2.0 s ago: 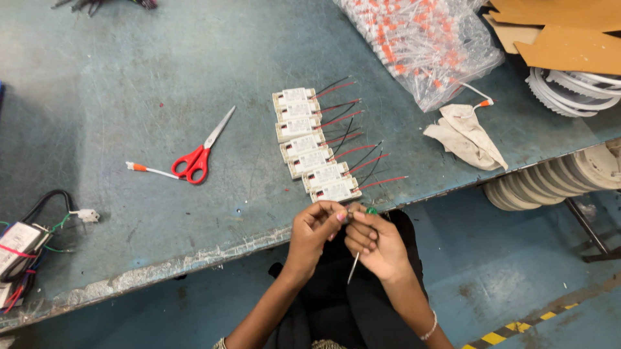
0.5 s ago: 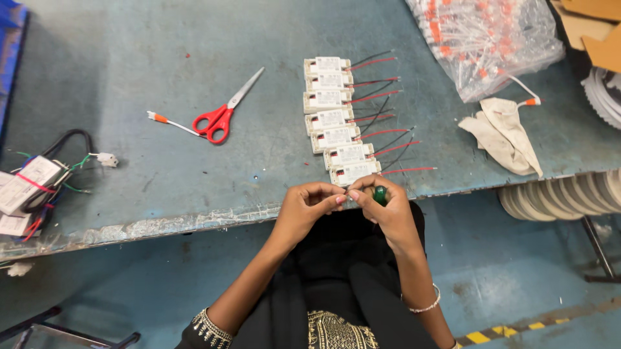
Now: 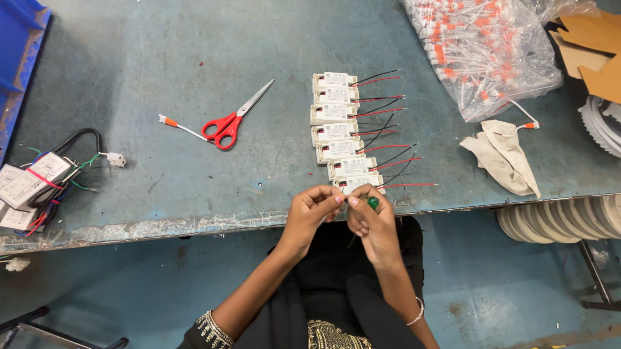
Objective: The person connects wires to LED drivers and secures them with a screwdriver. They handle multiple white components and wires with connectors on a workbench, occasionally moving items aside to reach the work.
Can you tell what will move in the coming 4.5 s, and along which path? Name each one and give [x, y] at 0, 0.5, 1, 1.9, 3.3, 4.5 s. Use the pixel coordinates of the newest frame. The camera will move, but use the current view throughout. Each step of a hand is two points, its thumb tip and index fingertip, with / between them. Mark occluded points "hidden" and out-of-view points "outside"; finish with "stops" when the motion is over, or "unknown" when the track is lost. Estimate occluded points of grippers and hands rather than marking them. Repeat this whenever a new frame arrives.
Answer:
green-handled screwdriver: [370, 207] [372, 193] [371, 196] [373, 203] [375, 186] [374, 185]
white cable with orange connector: [344, 198] [322, 193] [323, 195] [324, 198] [323, 204] [323, 204]
left hand: [340, 197]/[343, 199] [327, 188]/[328, 189] [329, 192]/[329, 193] [329, 193]/[330, 193] [339, 197]/[335, 193] [341, 196]/[335, 192]
right hand: [354, 199]/[353, 203] [355, 183]/[360, 173] [355, 185]/[366, 175] [359, 192]/[366, 180] [402, 161]/[389, 196] [389, 161]/[382, 193]

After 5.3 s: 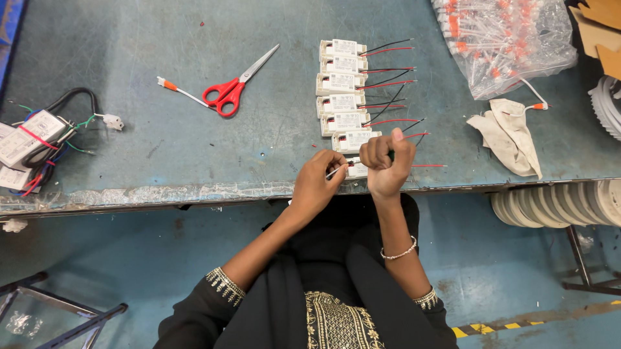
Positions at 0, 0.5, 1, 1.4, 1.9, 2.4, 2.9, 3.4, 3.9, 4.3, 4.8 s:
green-handled screwdriver: [380, 158] [380, 159] [375, 159] [374, 156] [373, 158] [374, 158] [373, 159] [373, 159] [372, 154] [407, 146] [404, 181]
white LED driver: [362, 168] [362, 168] [362, 168] [362, 168] [362, 168] [362, 168] [362, 168] [362, 168] [362, 168] [362, 168] [380, 166]
white cable with orange connector: [328, 175] [327, 179] [318, 191] [320, 189] [316, 191] [313, 190] [313, 190] [324, 179] [302, 185] [301, 184] [321, 156]
left hand: [347, 167]/[340, 163] [346, 168]/[343, 164] [348, 171]/[344, 164] [347, 173]/[347, 161] [346, 171]/[345, 164] [346, 171]/[344, 165] [345, 173]/[345, 165] [343, 169]/[337, 166] [342, 161]/[337, 162] [340, 162]/[339, 159] [352, 156]/[349, 151]
right hand: [401, 132]/[391, 165] [403, 134]/[393, 167] [388, 135]/[384, 166] [386, 132]/[384, 163] [381, 134]/[381, 165] [378, 135]/[379, 166] [378, 136]/[380, 166] [376, 137]/[377, 166] [379, 129]/[379, 159] [389, 127]/[396, 153] [381, 179]/[391, 155]

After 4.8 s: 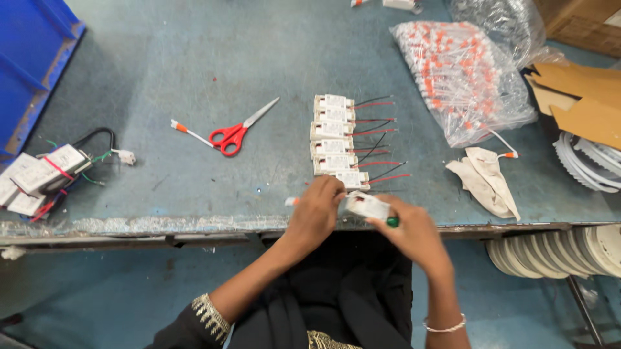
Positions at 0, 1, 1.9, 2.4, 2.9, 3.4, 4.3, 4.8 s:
green-handled screwdriver: [392, 222] [513, 138] hidden hidden [522, 112] [546, 134] [529, 147] [461, 168]
white LED driver: [368, 206] [359, 66] stops
white cable with orange connector: [315, 198] [353, 36] stops
bunch of white cables with orange connectors: hidden hidden hidden hidden [502, 122] [519, 131] [481, 134] [436, 142]
left hand: [342, 196]/[339, 192] [282, 198]/[279, 194] stops
right hand: [370, 220]/[379, 197] [506, 125]/[503, 126] [455, 110]/[461, 108] [460, 113]/[468, 114] [496, 109]/[497, 113] [526, 124]/[524, 126] [504, 145]/[505, 139] [443, 162]/[446, 153]

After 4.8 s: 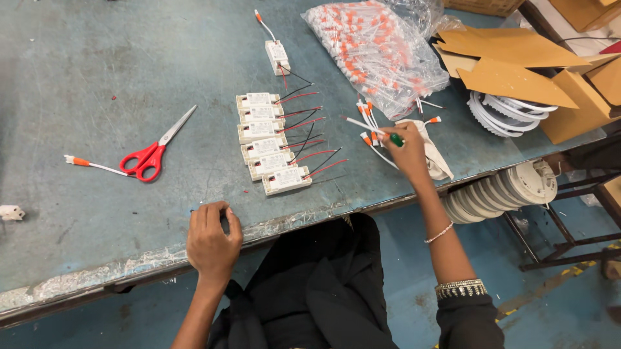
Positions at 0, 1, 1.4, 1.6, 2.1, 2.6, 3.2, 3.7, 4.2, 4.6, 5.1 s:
green-handled screwdriver: [397, 141] [340, 245] [355, 227] [363, 224] [364, 218] [353, 213] [335, 214] [319, 220] [311, 172] [320, 195] [336, 186]
white LED driver: [286, 180] [286, 180] [286, 180] [286, 180] [286, 180] [286, 180] [286, 180] [286, 180] [288, 174] [294, 194] [299, 205]
white cable with orange connector: [367, 126] [319, 209] [306, 232] [323, 219] [328, 211] [320, 209] [316, 202] [301, 212] [262, 193] [264, 201] [266, 217]
left hand: [228, 211]/[225, 206] [298, 211]/[302, 193] [316, 218]/[318, 207] [322, 224]/[323, 215] [323, 216]/[325, 212] [316, 208]/[319, 205] [312, 204]/[315, 201] [298, 199]/[303, 200] [264, 186]/[264, 187] [268, 195]/[268, 197] [278, 208]/[275, 206]
right hand: [380, 139]/[381, 129] [336, 221]/[326, 223] [337, 213]/[328, 216] [334, 214]/[332, 214] [337, 206]/[335, 205] [329, 203]/[327, 200] [326, 198]/[329, 197] [312, 203]/[314, 203] [295, 172]/[300, 158] [301, 193]/[306, 178] [367, 152]/[356, 187]

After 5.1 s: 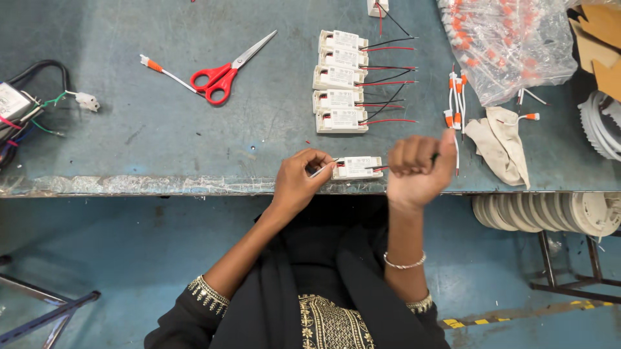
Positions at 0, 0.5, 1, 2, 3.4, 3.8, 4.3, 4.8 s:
green-handled screwdriver: [406, 163] [371, 161] [369, 162] [369, 156] stops
white cable with orange connector: [318, 172] [318, 174] [316, 175] [314, 174] [307, 191] [308, 193] [304, 195] [296, 184]
left hand: [332, 166]/[329, 163] [336, 169]/[331, 166] [338, 170]/[332, 166] [342, 168]/[336, 164] [343, 171]/[341, 163] [342, 172]/[341, 162] [343, 177]/[339, 166] [339, 166]/[333, 164]
right hand: [457, 137]/[428, 170] [395, 133]/[389, 166] [388, 136]/[386, 167] [390, 131]/[387, 162] [377, 129]/[381, 157] [372, 131]/[375, 158] stops

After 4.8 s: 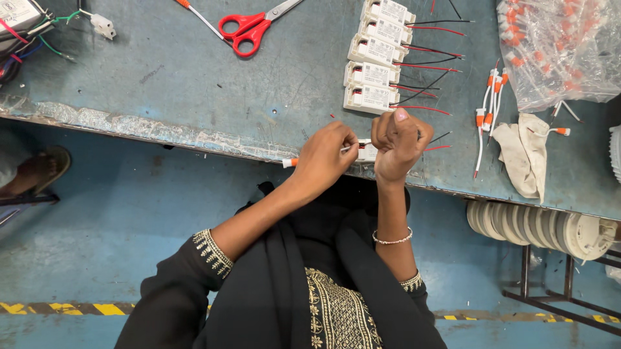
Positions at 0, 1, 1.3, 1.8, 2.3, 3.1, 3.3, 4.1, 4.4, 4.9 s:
green-handled screwdriver: [388, 139] [401, 137] [393, 160] [506, 52] [504, 100] [454, 174] [411, 185] [403, 158] [396, 157] [389, 155]
white LED driver: [370, 151] [370, 151] [374, 151] [483, 49] outside stops
white cable with orange connector: [316, 156] [317, 156] [313, 147] outside outside stops
white cable with orange connector: [480, 141] [480, 141] [480, 141] [480, 141] [480, 141] [416, 142] [383, 173] [350, 157] [361, 154] [361, 147]
left hand: [356, 146]/[350, 143] [349, 150]/[353, 142] [355, 138]/[356, 133] [315, 115]/[314, 95] [311, 122]/[314, 109] [359, 162]/[368, 134] [371, 174]/[382, 165] [362, 152]/[366, 151] [362, 151]/[367, 147] [359, 141]/[364, 144]
right hand: [403, 113]/[397, 143] [422, 107]/[417, 141] [367, 164]/[376, 137] [470, 42]/[483, 69] [484, 99]/[501, 105] [436, 167]/[438, 165] [391, 181]/[395, 177] [387, 149]/[382, 144] [380, 149]/[379, 147] [372, 148]/[377, 143]

